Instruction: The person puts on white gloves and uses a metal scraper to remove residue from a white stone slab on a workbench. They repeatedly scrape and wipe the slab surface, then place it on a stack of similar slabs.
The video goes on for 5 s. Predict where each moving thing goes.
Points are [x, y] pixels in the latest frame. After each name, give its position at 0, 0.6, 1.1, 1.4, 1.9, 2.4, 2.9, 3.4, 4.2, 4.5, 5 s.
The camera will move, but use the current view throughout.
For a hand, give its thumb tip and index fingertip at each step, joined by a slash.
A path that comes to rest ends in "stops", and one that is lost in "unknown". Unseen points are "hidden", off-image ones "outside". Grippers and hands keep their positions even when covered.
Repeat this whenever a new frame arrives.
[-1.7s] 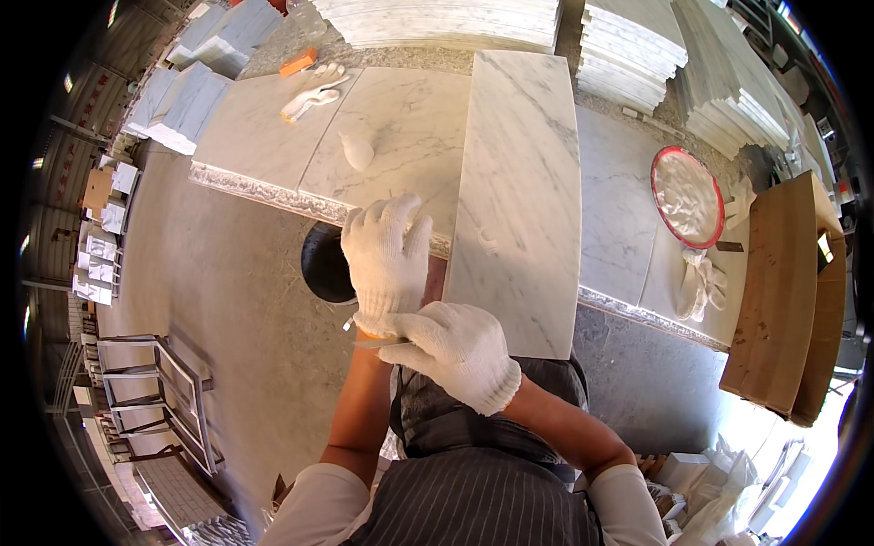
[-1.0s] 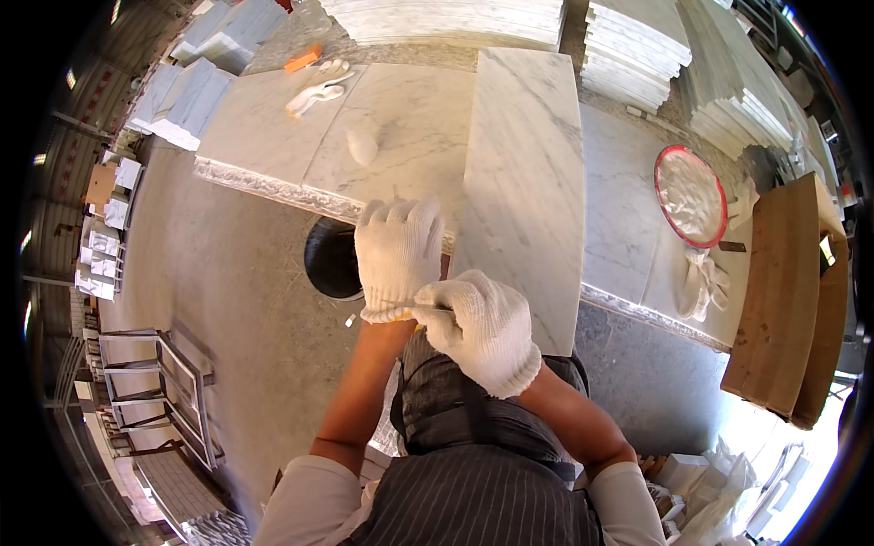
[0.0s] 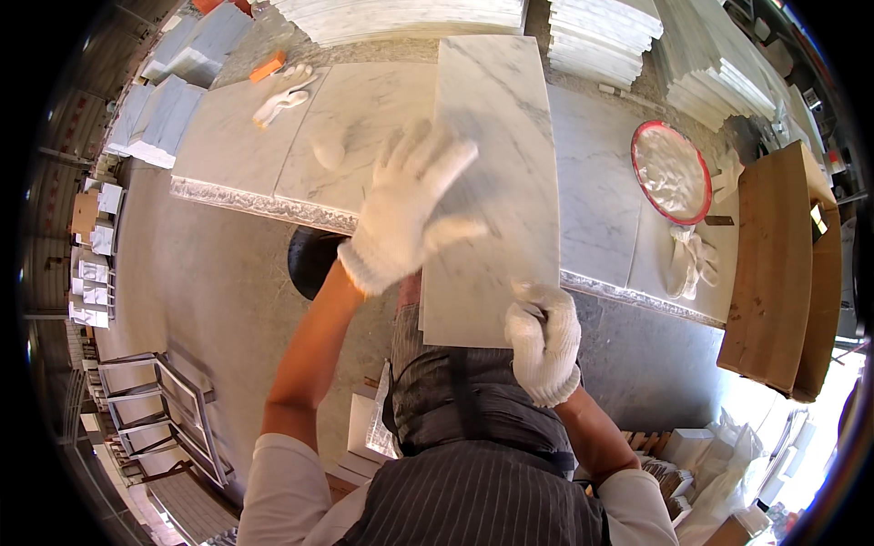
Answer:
metal scraper blade: [534, 313] [634, 252] [513, 206] [465, 204] [458, 202] [455, 204] [453, 203] [451, 212] [442, 241] [479, 197] [456, 202]
left hand: [484, 238]/[474, 150] [467, 280]/[480, 214] [444, 264]/[451, 216] [454, 315]/[437, 266] [463, 321]/[456, 286] [462, 320]/[455, 289] [458, 320]/[457, 290] stops
right hand: [514, 313]/[521, 296] [617, 280]/[611, 267] [542, 246]/[538, 210] [501, 232]/[493, 201] [497, 229]/[484, 206] [498, 229]/[483, 209] [496, 228]/[479, 205] [502, 239]/[483, 218] [493, 258]/[469, 240] [517, 223]/[504, 194] [493, 228]/[479, 205]

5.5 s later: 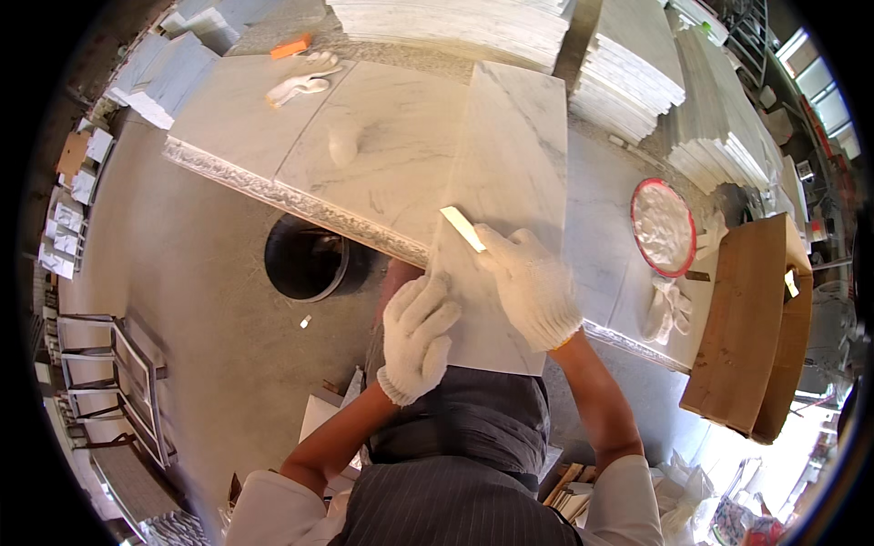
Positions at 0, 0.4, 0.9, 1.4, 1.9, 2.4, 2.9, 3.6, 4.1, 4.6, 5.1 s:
metal scraper blade: [463, 228] [463, 220] [457, 231] [466, 226] [459, 258] [620, 280] [620, 293] [607, 272] [599, 246] [563, 237] [567, 280]
left hand: [450, 338]/[453, 310] [456, 338]/[456, 308] [455, 337]/[453, 309] [451, 335]/[455, 308] [450, 333]/[456, 306] [463, 313]/[465, 272] [495, 300]/[498, 248] [483, 326]/[481, 280] [465, 317]/[462, 272] [315, 202]/[313, 185] [300, 77]/[298, 64]
right hand: [491, 260]/[484, 233] [494, 247]/[486, 225] [495, 254]/[482, 234] [496, 259]/[488, 237] [490, 280]/[481, 252] [603, 310]/[590, 309] [604, 306]/[591, 301] [593, 304]/[586, 301] [579, 287]/[586, 267] [557, 277]/[560, 252] [551, 297]/[553, 287]

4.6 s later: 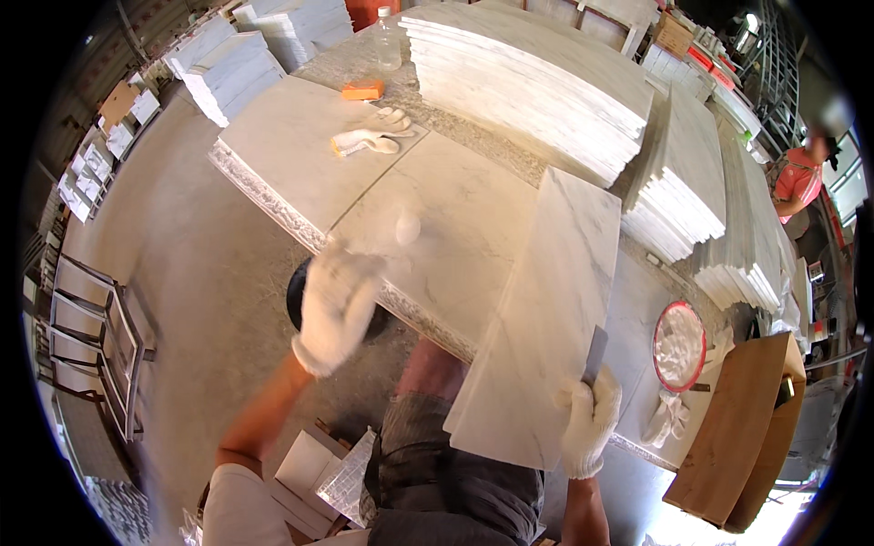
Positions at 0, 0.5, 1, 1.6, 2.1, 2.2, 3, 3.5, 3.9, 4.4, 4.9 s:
metal scraper blade: [595, 355] [588, 389] [579, 392] [588, 371] [627, 385] [628, 397] [625, 405] [627, 399] [626, 402] [632, 415] [627, 419]
small white flat scraping piece: hidden hidden hidden [414, 114] [528, 374] [530, 371] [539, 340] [531, 374] [533, 331] [525, 345] [520, 366]
small orange box: [362, 91] [362, 91] [358, 92] [383, 95] stops
left hand: [381, 286]/[383, 268] [370, 130]/[370, 115] [368, 115]/[366, 119] [385, 127]/[381, 131] [499, 364]/[500, 359] [501, 358]/[511, 352] [500, 344]/[527, 342] [488, 360]/[522, 358] [490, 332]/[524, 329] [484, 339]/[513, 335] [484, 348]/[514, 344]
right hand: [583, 389]/[590, 367] [572, 403]/[575, 394] [561, 395]/[574, 386] [577, 397]/[584, 385] [608, 411]/[613, 400] [609, 421]/[615, 412] [608, 429]/[616, 419] [608, 427]/[615, 415] [610, 429]/[615, 417] [614, 440]/[617, 427] [610, 444]/[610, 434]

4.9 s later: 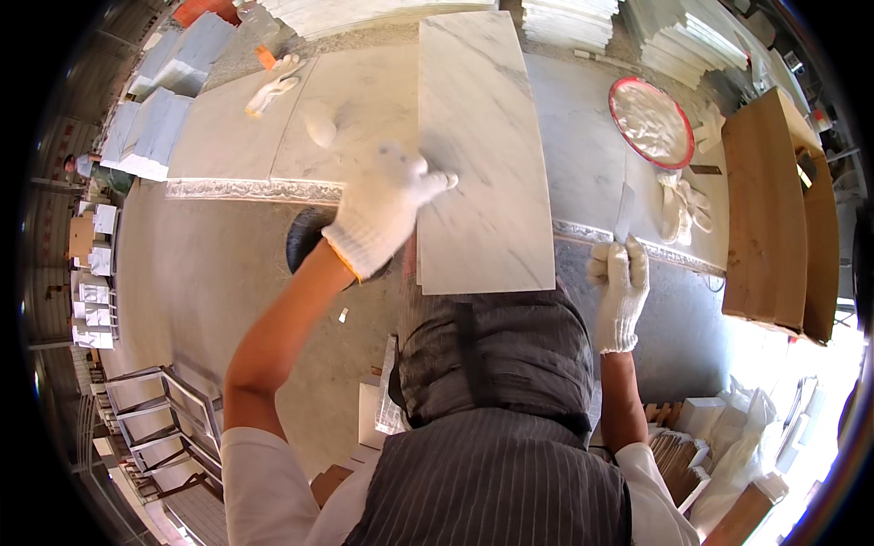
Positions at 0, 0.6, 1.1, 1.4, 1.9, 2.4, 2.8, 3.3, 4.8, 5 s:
metal scraper blade: [624, 213] [648, 231] [650, 234] [646, 230] [651, 218] [635, 217] [635, 217] [634, 212] [595, 242] [620, 240]
small white flat scraping piece: [445, 180] [486, 327] [558, 394] [550, 140] hidden hidden hidden [561, 80] stops
left hand: [416, 187]/[444, 171] [460, 301]/[488, 309] [545, 371]/[568, 379] [525, 143]/[538, 132] [567, 89]/[572, 96] [570, 76]/[571, 72] [583, 73]/[577, 57] [531, 352]/[548, 273] [492, 323]/[496, 277] [444, 291]/[450, 259]
right hand: [618, 248]/[615, 238] [642, 261]/[633, 262] [641, 262]/[636, 262] [638, 257]/[631, 259] [644, 245]/[638, 239] [632, 243]/[627, 236] [630, 244]/[625, 237] [631, 243]/[625, 235] [592, 273]/[591, 262] [609, 269]/[605, 262]

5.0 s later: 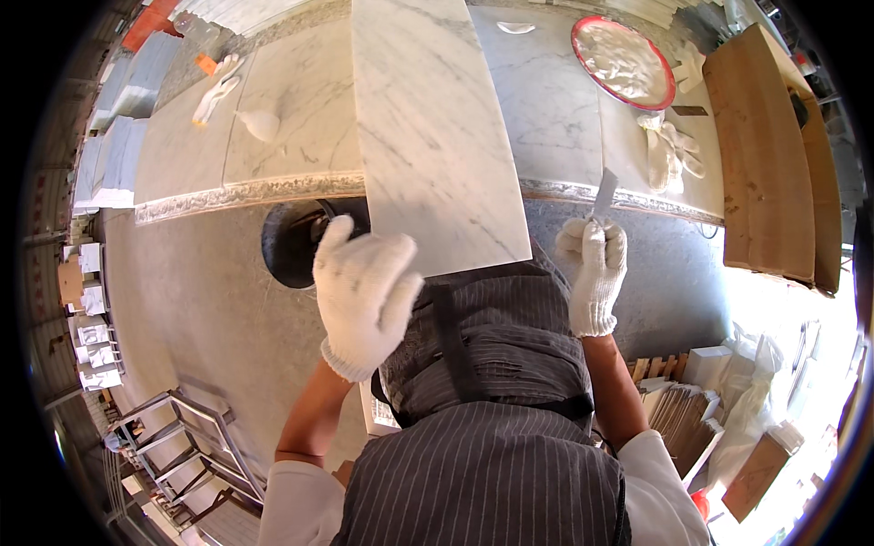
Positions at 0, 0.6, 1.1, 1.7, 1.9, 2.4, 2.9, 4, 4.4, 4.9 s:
metal scraper blade: [604, 194] [573, 159] [591, 148] [645, 161] [526, 236] [476, 260] [467, 251] [459, 242] [474, 280] [637, 217]
left hand: [406, 277]/[406, 240] [358, 237]/[371, 193] [367, 240]/[394, 198] [368, 237]/[364, 201] [396, 240]/[389, 191] [393, 241]/[388, 194] [395, 241]/[389, 197] [397, 241]/[390, 199] [397, 240]/[390, 198] [441, 155]/[437, 101]
right hand: [594, 227]/[589, 220] [554, 190]/[528, 180] [572, 176]/[551, 170] [629, 186]/[614, 181] [544, 227]/[552, 214] [512, 279]/[519, 263] [512, 258]/[518, 243] [502, 252]/[511, 238] [516, 278]/[519, 265] [637, 246]/[621, 242]

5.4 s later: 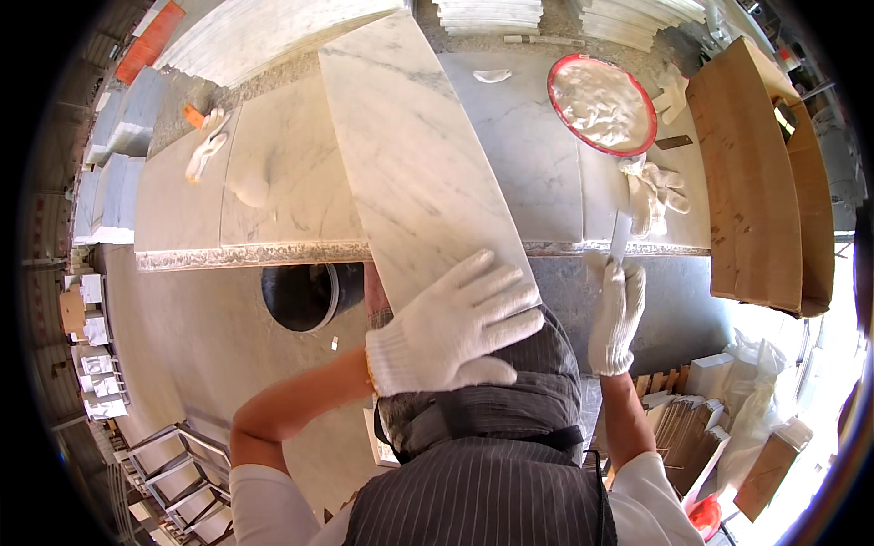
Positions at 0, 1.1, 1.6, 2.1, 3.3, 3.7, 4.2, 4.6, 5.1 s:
metal scraper blade: [620, 238] [579, 180] [582, 168] [576, 165] [571, 167] [571, 168] [577, 177] [578, 174] [576, 164]
small white flat scraping piece: [492, 75] [504, 55] [465, 156] [504, 281] [492, 250] [499, 288] [512, 70] [503, 72] [503, 72]
left hand: [516, 365]/[532, 302] [491, 62]/[484, 65] [438, 184]/[454, 164] [460, 285]/[503, 261] [464, 274]/[500, 257] [468, 284]/[494, 280] [491, 75]/[501, 72] [489, 72]/[492, 53] [464, 200]/[456, 135]
right hand: [615, 267]/[605, 265] [591, 200]/[594, 192] [590, 195]/[596, 188] [587, 194]/[593, 189] [586, 193]/[591, 187] [585, 194]/[591, 186] [588, 199]/[593, 191] [589, 195]/[596, 187] [588, 191]/[594, 185]

